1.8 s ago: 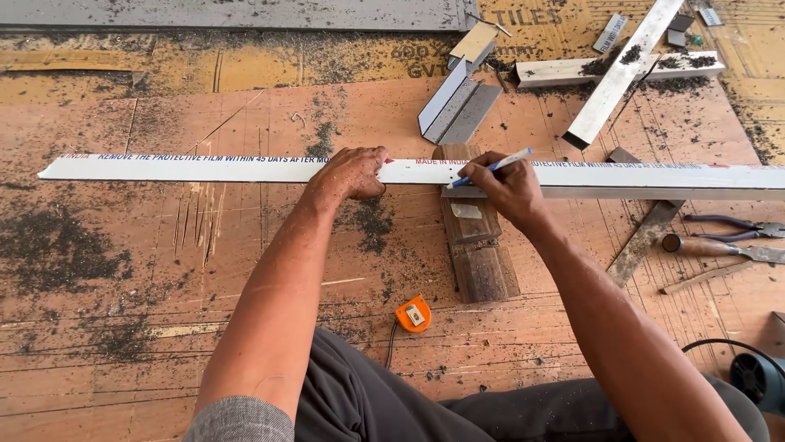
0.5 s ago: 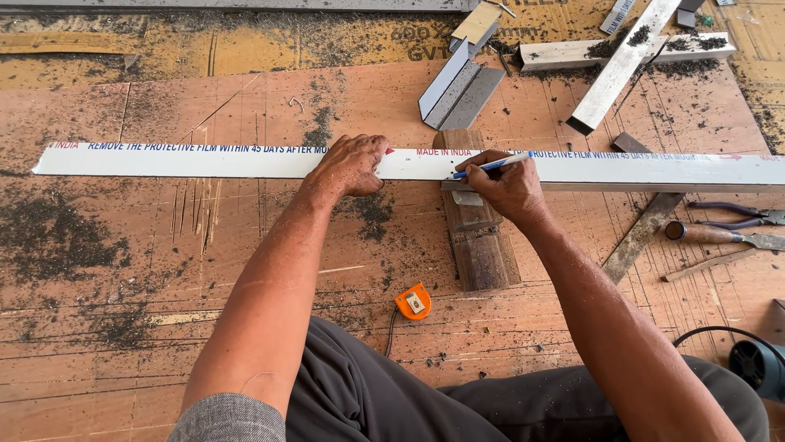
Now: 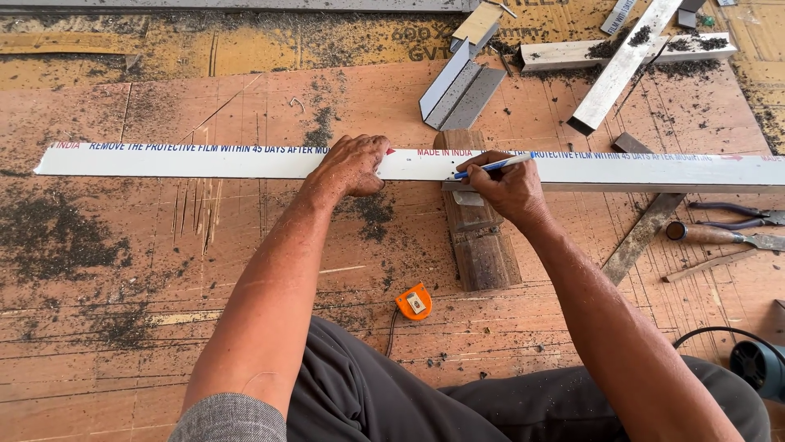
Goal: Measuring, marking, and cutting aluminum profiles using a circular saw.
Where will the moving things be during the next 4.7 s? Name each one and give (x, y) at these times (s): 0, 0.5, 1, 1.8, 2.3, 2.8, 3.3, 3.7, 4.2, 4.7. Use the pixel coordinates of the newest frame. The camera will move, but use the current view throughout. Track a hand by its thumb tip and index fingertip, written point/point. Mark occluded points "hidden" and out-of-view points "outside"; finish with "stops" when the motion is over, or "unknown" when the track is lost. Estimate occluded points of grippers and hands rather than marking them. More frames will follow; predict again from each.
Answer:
blue and white pen: (492, 166) (493, 167) (494, 167) (495, 169) (513, 257) (498, 302) (499, 300) stops
right hand: (473, 169)/(464, 168) (473, 170)/(464, 169) (473, 170)/(465, 169) (474, 172)/(466, 171) (498, 257)/(496, 277) (475, 311)/(476, 321) (478, 301)/(486, 321) (474, 306)/(487, 319) (474, 305)/(488, 319) (473, 311)/(484, 319)

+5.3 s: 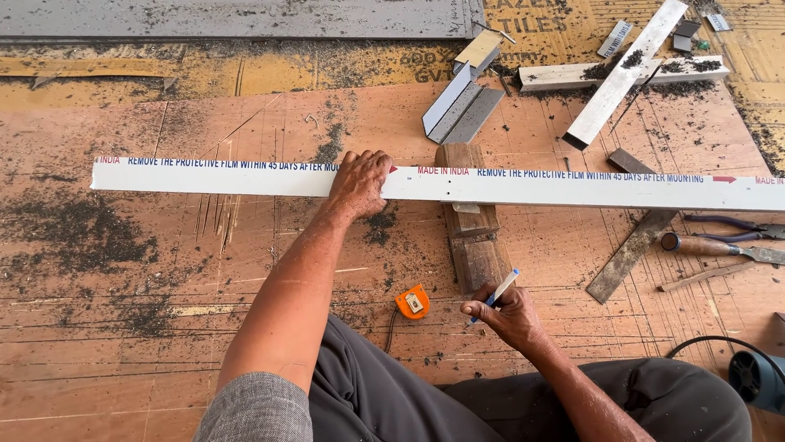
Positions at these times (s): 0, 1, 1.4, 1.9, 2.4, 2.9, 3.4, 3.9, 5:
blue and white pen: (495, 295) (478, 198) (477, 198) (478, 197) (509, 252) (630, 248) (645, 294) (664, 351) (437, 295)
orange tape measure: (412, 302) (412, 302) (412, 302) (412, 302) (412, 302) (412, 302) (412, 302) (412, 302) (430, 342)
rusty metal try square: (639, 242) (639, 242) (639, 242) (639, 242) (639, 242) (639, 242) (649, 249) (607, 306) (387, 230)
left hand: (376, 188)/(384, 168) (384, 185)/(390, 165) (384, 189)/(391, 165) (382, 188)/(391, 164) (397, 215)/(390, 163) (419, 287)/(397, 242) (434, 279)/(413, 243) (455, 290)/(432, 262) (381, 174)/(342, 162)
right hand: (463, 308)/(474, 315) (467, 194)/(457, 191) (461, 195)/(454, 192) (459, 193)/(455, 191) (496, 247)/(488, 255) (599, 239)/(619, 239) (612, 256)/(639, 277) (650, 328)/(625, 317) (419, 314)/(426, 326)

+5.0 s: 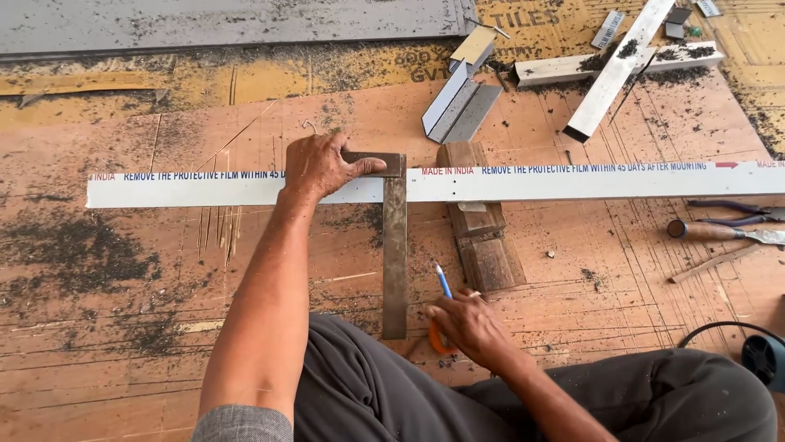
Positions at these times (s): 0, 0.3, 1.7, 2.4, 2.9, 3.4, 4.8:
blue and white pen: (446, 290) (450, 318) (535, 287) (512, 172) (495, 162) (549, 162) (496, 200)
orange tape measure: (442, 336) (456, 356) (501, 293) (460, 200) (401, 183) (360, 191) (360, 194)
rusty metal try square: (395, 227) (396, 237) (325, 269) (345, 289) stops
left hand: (385, 172)/(345, 161) (388, 181)/(350, 174) (278, 305)/(244, 307) (480, 247)/(476, 186) (420, 185)/(407, 166) (380, 191)/(371, 192) (377, 190)/(367, 195)
right hand: (430, 309)/(436, 321) (452, 368)/(440, 334) (496, 298)/(502, 266) (467, 204)/(472, 192) (465, 184)/(466, 177) (504, 191)/(511, 182) (474, 185)/(465, 185)

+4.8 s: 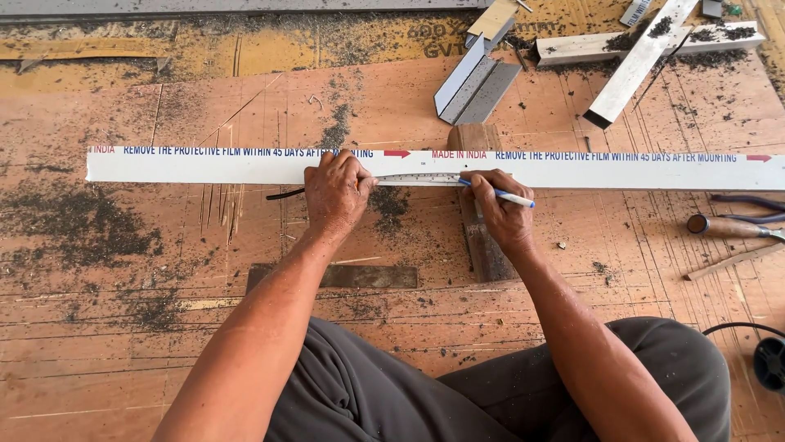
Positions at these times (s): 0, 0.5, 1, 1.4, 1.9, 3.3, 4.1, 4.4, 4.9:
blue and white pen: (497, 193) (498, 194) (483, 194) (474, 196) (472, 196) (407, 265) (413, 282) (434, 254) (448, 253)
orange tape measure: (356, 182) (356, 182) (355, 182) (356, 183) (356, 184) hidden (173, 339) stops
rusty metal try square: (340, 276) (340, 276) (340, 276) (340, 276) (340, 276) (316, 291) (338, 275) (400, 212) (419, 215)
left hand: (374, 177)/(363, 183) (375, 180)/(364, 182) (375, 180)/(363, 183) (376, 181)/(363, 182) (376, 181)/(363, 182) (199, 280)/(171, 297) (296, 275)/(266, 267) (362, 175)/(324, 152) (398, 160)/(377, 136)
right hand: (474, 176)/(466, 175) (477, 179)/(470, 182) (462, 187)/(463, 187) (459, 194)/(452, 184) (457, 193)/(451, 183) (387, 307)/(388, 276) (406, 327)/(409, 303) (401, 283)/(418, 277) (412, 279)/(437, 245)

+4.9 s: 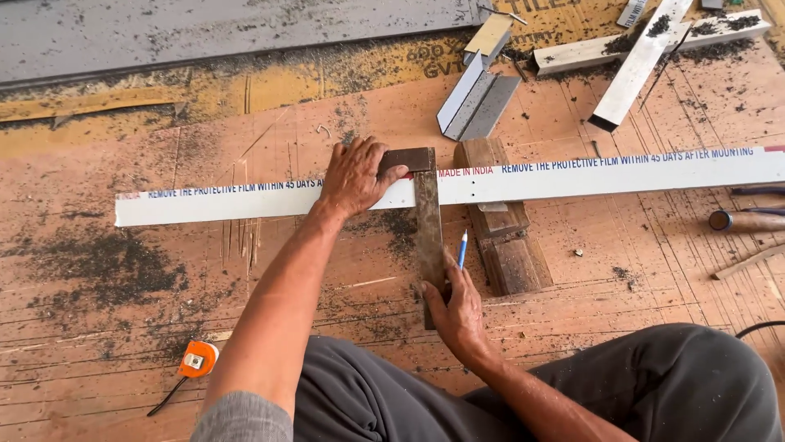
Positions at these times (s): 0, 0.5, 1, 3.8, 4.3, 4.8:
blue and white pen: (461, 260) (460, 229) (458, 227) (395, 312) stops
left hand: (403, 172)/(382, 151) (407, 176)/(383, 148) (407, 174)/(383, 147) (390, 215)/(377, 149) stops
right hand: (426, 288)/(448, 252) (417, 259)/(445, 210) (415, 254)/(443, 203) unknown

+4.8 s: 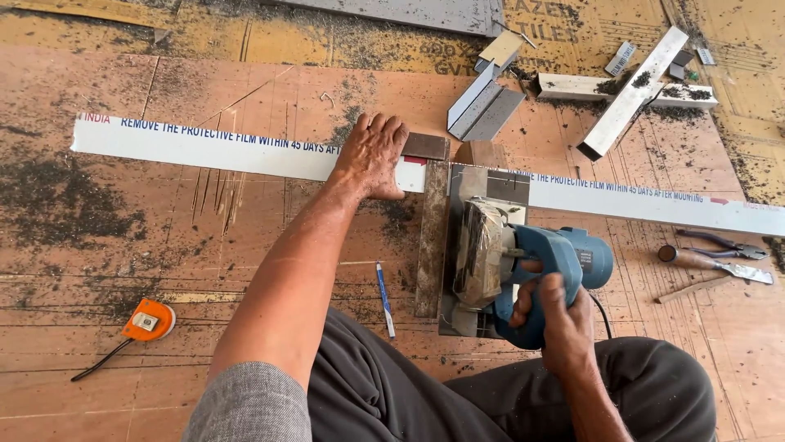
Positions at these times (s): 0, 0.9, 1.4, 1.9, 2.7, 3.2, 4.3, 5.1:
long white aluminum profile with printed film: (459, 180) (459, 181) (465, 178) (461, 180) (461, 180) (463, 177) (465, 133) (465, 130)
rusty metal try square: (433, 222) (434, 223) (430, 222) (415, 222) (417, 222) (416, 221) (416, 197) (394, 176)
blue circular saw: (521, 258) (521, 254) (545, 259) (564, 259) (507, 264) (511, 262) (530, 259) (522, 214)
left hand: (393, 196)/(397, 127) (392, 193)/(397, 129) (392, 198)/(393, 129) (375, 197)/(382, 128) (379, 199)/(384, 123) (377, 196)/(381, 123) (375, 148)/(380, 106) (382, 108)/(358, 94)
right hand: (545, 278)/(526, 265) (544, 259)/(528, 264) (594, 264)/(572, 263) (605, 278)/(588, 273) (521, 278)/(511, 273) (522, 277)/(511, 272) (557, 282)/(546, 269) (540, 201)/(528, 210)

